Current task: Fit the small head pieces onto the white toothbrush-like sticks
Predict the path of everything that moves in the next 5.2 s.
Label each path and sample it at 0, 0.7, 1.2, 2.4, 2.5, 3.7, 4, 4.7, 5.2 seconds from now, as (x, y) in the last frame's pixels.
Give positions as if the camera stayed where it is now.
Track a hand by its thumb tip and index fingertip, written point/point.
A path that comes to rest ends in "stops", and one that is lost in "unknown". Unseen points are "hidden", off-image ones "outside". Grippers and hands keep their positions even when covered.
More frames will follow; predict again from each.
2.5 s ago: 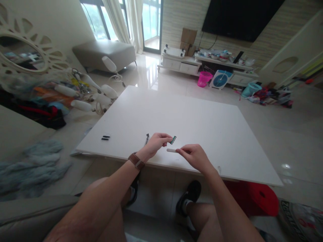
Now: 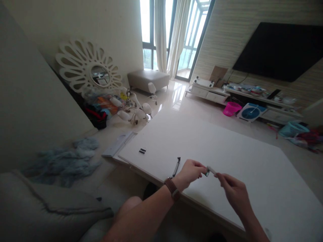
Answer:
white toothbrush with dark bristles: (216, 174) (203, 176) (197, 177) stops
long green and black head piece: (207, 172) (197, 154) (198, 155) (219, 166) (219, 165) (219, 163) (218, 166) (216, 162) (221, 168)
left hand: (207, 169)/(208, 172) (198, 154)/(197, 155) (199, 153)/(198, 155) (218, 168)/(218, 169) (220, 169)/(219, 167) (219, 166)/(218, 164) (218, 170)/(217, 170) (217, 166)/(216, 166) (223, 172)/(221, 170)
right hand: (222, 171)/(220, 173) (193, 166)/(193, 168) (205, 155)/(202, 155) (221, 164)/(217, 165) (222, 162)/(218, 163) (223, 163)/(221, 161) (222, 166)/(219, 163) (219, 164)/(216, 161) (224, 169)/(222, 164)

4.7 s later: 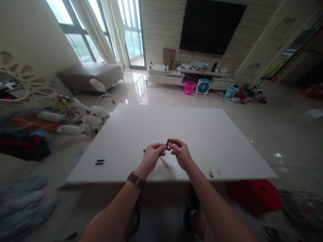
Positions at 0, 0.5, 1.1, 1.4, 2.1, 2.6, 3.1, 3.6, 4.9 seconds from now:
long green and black head piece: (167, 144) (170, 147) (170, 149) (168, 150) (167, 147) (170, 146) (170, 145) (172, 145) (172, 148)
right hand: (168, 145)/(168, 142) (172, 147)/(171, 143) (169, 150)/(170, 149) (168, 152)/(168, 151) (169, 147)/(169, 148) (171, 145)/(173, 143) (169, 147)/(171, 143) (171, 146)/(172, 142) (173, 150)/(171, 149)

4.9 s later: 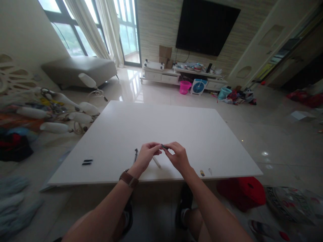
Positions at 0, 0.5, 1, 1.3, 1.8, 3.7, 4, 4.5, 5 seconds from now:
long green and black head piece: (164, 147) (163, 147) (165, 148) (186, 137) (234, 158) (236, 161) stops
small black head piece: (88, 161) (88, 161) (88, 161) (88, 161) (88, 161) (99, 154) (150, 146) (158, 148) (156, 150)
small black head piece: (86, 164) (86, 164) (86, 164) (86, 164) (86, 164) hidden (148, 150) (156, 151) (153, 154)
left hand: (163, 145)/(163, 147) (162, 145)/(162, 148) (164, 145)/(164, 148) (164, 144)/(166, 147) (161, 149)/(162, 153) (109, 153)/(102, 142) (151, 150)/(147, 135) (159, 150)/(161, 138) (157, 151)/(159, 141)
right hand: (165, 149)/(162, 147) (164, 150)/(161, 148) (167, 149)/(163, 148) (186, 139)/(184, 137) (231, 157)/(231, 158) (158, 160)/(155, 159) (158, 151)/(156, 151) (162, 148)/(160, 148) (159, 149)/(158, 150)

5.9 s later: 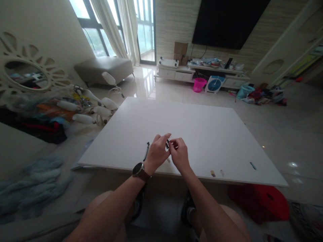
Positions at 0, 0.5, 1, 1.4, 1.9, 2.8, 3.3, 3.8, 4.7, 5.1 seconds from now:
white toothbrush with dark bristles: (169, 160) (169, 160) (169, 160) (169, 160) (167, 150) (167, 140) (179, 139) (184, 136) stops
small black head piece: (168, 143) (173, 140) (174, 139) (175, 139) (183, 137) (174, 142) (176, 152) (170, 138) (168, 137) (170, 139)
small black head piece: (167, 146) (130, 135) (116, 143) (105, 149) stops
left hand: (168, 146)/(172, 136) (136, 137)/(132, 128) (111, 149)/(105, 142) (154, 144)/(152, 144) (166, 151)/(164, 153) (176, 145)/(173, 147) (177, 154)/(174, 156) (172, 141)/(168, 140) stops
right hand: (171, 142)/(169, 143) (175, 140)/(174, 142) (175, 139)/(174, 142) (176, 139)/(176, 141) (183, 139)/(184, 138) (177, 141)/(174, 137) (179, 137)/(177, 138) (180, 138)/(178, 141) (180, 141)/(179, 144) (182, 140)/(180, 143)

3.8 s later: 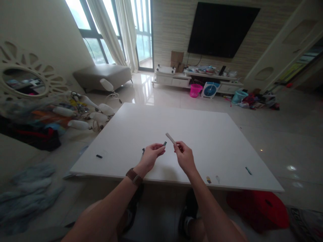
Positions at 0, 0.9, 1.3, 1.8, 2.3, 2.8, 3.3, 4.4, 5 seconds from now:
white toothbrush with dark bristles: (175, 144) (175, 146) (175, 146) (173, 147) (180, 148) (177, 148) (171, 150) (176, 148) (176, 147)
right hand: (174, 144)/(173, 147) (175, 147)/(174, 150) (176, 146)/(174, 149) (175, 149)/(174, 150) (173, 147)/(173, 146) (167, 149)/(169, 152) (172, 147)/(171, 152) (177, 146)/(177, 152) (176, 146)/(176, 152)

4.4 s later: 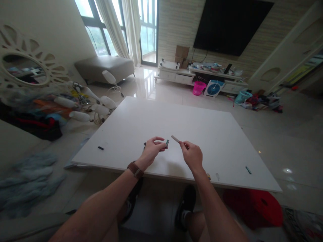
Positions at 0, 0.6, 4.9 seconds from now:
white toothbrush with dark bristles: (181, 143) (180, 142) (190, 140)
right hand: (180, 142)/(179, 148) (179, 141)/(178, 148) (180, 142)/(181, 141)

